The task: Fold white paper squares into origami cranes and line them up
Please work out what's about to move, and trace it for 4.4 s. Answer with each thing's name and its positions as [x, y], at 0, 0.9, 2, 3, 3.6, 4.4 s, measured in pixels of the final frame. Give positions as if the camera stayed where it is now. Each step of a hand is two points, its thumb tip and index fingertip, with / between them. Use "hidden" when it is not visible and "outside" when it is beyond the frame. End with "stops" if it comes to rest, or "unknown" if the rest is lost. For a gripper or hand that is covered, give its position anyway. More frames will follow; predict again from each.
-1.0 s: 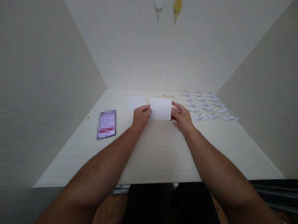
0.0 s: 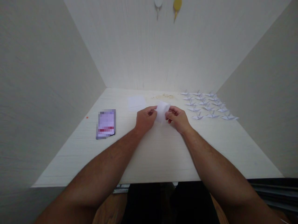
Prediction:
white paper square: [162, 111] [165, 121] [165, 121] [165, 123] [164, 121] [160, 116]
left hand: [156, 112]/[158, 107] [163, 114]/[160, 115] [162, 113]/[160, 115] [162, 115]/[158, 117] [160, 114]/[157, 116] [155, 109]/[152, 113]
right hand: [165, 113]/[164, 110] [162, 117]/[163, 117] [163, 117]/[165, 118] [166, 112]/[168, 117] [164, 113]/[168, 118] [163, 115]/[165, 119]

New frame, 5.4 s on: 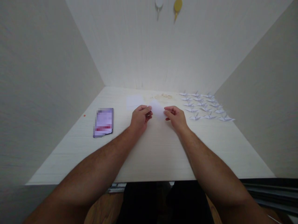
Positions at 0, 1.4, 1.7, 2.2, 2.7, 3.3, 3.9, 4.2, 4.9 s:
white paper square: [157, 110] [155, 113] [156, 116] [146, 110] [155, 118] [152, 117] [153, 121] [155, 117] [162, 118]
left hand: [153, 107]/[148, 110] [147, 100]/[149, 101] [161, 112]/[159, 113] [150, 104]/[146, 104] [158, 111]/[157, 111] [156, 109]/[154, 108] [157, 111]/[155, 111] [155, 111]/[155, 109] [161, 115]/[159, 114]
right hand: [164, 111]/[165, 110] [162, 115]/[163, 118] [161, 116]/[162, 117] [167, 115]/[167, 117] [161, 116]/[158, 115] [158, 123]/[158, 123] [157, 127]/[159, 127] [159, 117]/[161, 118] [162, 114]/[163, 115]

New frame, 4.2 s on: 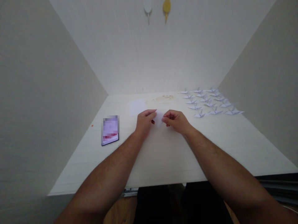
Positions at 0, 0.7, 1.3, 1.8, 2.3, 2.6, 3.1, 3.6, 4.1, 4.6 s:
white paper square: [158, 119] [165, 119] [164, 120] [165, 121] [165, 121] [165, 121] [164, 121] [163, 121] [165, 118] [163, 117]
left hand: [157, 113]/[157, 111] [164, 117]/[161, 116] [165, 117]/[162, 117] [164, 117]/[162, 117] [165, 118]/[163, 118] [165, 118]/[163, 118] [164, 117]/[163, 118] [160, 116]/[160, 117] stops

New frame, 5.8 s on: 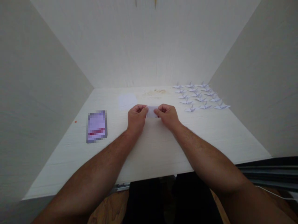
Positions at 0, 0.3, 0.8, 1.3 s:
left hand: [148, 108]/[147, 108] [147, 107]/[146, 108] [147, 107]/[145, 108] [154, 112]/[152, 110]

